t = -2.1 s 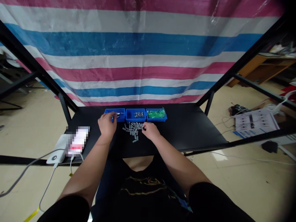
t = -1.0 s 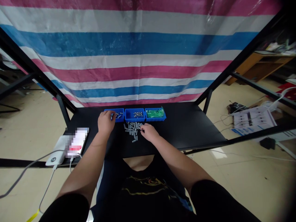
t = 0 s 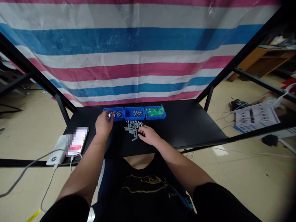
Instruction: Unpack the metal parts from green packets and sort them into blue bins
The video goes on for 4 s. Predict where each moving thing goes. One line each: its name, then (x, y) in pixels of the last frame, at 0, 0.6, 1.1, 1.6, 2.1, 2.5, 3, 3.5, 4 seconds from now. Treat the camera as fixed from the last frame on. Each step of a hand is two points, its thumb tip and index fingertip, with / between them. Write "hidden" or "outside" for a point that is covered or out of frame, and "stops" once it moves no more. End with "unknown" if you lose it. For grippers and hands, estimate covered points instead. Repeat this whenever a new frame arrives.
left hand: (113, 116)/(111, 113) (125, 134)/(127, 130) (135, 137)/(135, 134) (115, 122)/(117, 116) (126, 133)/(127, 131) (123, 122)/(122, 123) (122, 127)/(124, 124) (126, 131)/(128, 128) (110, 114)/(109, 108)
right hand: (140, 136)/(139, 133) (144, 139)/(140, 136) (137, 138)/(136, 131) (141, 129)/(139, 128) (142, 118)/(142, 118) (143, 127)/(142, 124) (142, 126)/(141, 126) (142, 128)/(141, 126) (143, 128)/(140, 123)

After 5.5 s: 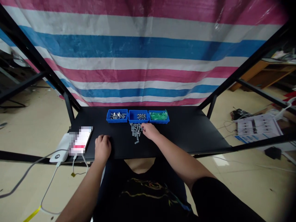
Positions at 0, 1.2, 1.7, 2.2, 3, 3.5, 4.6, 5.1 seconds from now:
left hand: (108, 140)/(110, 137) (132, 138)/(134, 133) (131, 136)/(132, 135) stops
right hand: (144, 131)/(141, 129) (145, 122)/(144, 119) (144, 126)/(143, 126) (143, 132)/(142, 133) (145, 126)/(144, 125) (143, 130)/(142, 131) (142, 122)/(140, 121) (139, 131)/(138, 132)

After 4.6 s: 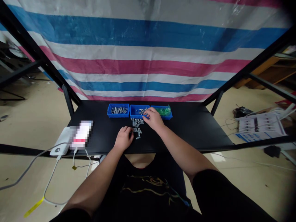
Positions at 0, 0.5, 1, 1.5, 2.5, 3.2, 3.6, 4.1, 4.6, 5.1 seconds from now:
grey metal sleeve: (138, 138) (138, 138) (138, 138) (138, 138) (138, 138) (138, 137) (133, 133) hidden hidden hidden
grey metal sleeve: hidden hidden hidden hidden hidden hidden hidden hidden (131, 116) (122, 122)
left hand: (132, 133)/(133, 132) (132, 133)/(133, 132) (132, 133)/(133, 132) (132, 133)/(133, 132) (124, 137)/(125, 135) (124, 138)/(126, 138) (124, 139)/(126, 138) (124, 139)/(126, 139) (124, 139)/(125, 139) (123, 131)/(123, 124)
right hand: (144, 118)/(142, 117) (141, 127)/(140, 127) (140, 131)/(138, 130) (145, 116)/(143, 113) (135, 123)/(134, 119) (139, 139)/(138, 137) (134, 134)/(134, 133) (136, 134)/(137, 132) (130, 120)/(130, 117) (138, 134)/(137, 133)

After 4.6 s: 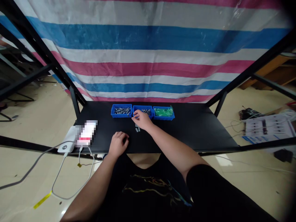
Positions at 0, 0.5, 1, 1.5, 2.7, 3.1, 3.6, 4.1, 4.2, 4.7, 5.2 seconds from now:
grey metal sleeve: (134, 117) (125, 122) (122, 119) hidden hidden hidden hidden hidden hidden hidden hidden
grey metal sleeve: hidden (141, 133) (143, 132) (138, 125) hidden hidden hidden hidden hidden hidden hidden
left hand: (127, 138)/(128, 138) (126, 131)/(126, 124) (124, 119)/(124, 117) (122, 130)/(123, 128) (122, 133)/(124, 132) stops
right hand: (133, 120)/(133, 117) (141, 133)/(139, 133) (149, 133)/(146, 132) (140, 128)/(138, 129) (141, 124)/(140, 121) (146, 126)/(144, 122) (138, 122)/(137, 122) (141, 129)/(140, 128) (142, 132)/(142, 131) (134, 125)/(135, 121) (139, 129)/(138, 129)

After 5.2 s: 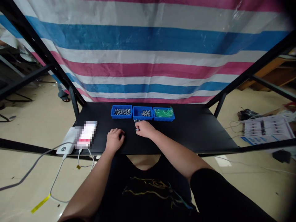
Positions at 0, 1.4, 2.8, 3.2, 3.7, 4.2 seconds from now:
left hand: (123, 135)/(124, 134) (137, 136)/(137, 136) (136, 119)/(136, 115) (136, 126)/(135, 123) (138, 126)/(139, 120) (139, 129)/(142, 120)
right hand: (139, 130)/(138, 130) (138, 136)/(141, 135) (146, 126)/(145, 126) (147, 123)/(145, 122) (144, 125)/(142, 120) (144, 128)/(140, 126)

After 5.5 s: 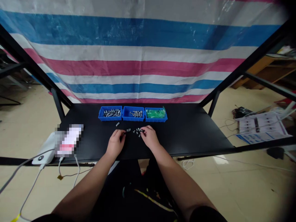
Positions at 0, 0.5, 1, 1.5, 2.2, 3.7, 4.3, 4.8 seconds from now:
left hand: (124, 135)/(126, 133) (122, 134)/(123, 134) (123, 132)/(123, 133) (122, 127)/(123, 124) (122, 134)/(123, 134) (126, 134)/(128, 132) stops
right hand: (142, 132)/(140, 130) (139, 137)/(140, 137) (141, 133)/(140, 131) (139, 136)/(137, 136) (141, 132)/(141, 133) (139, 133)/(136, 128) (140, 135)/(139, 135) (141, 129)/(145, 132)

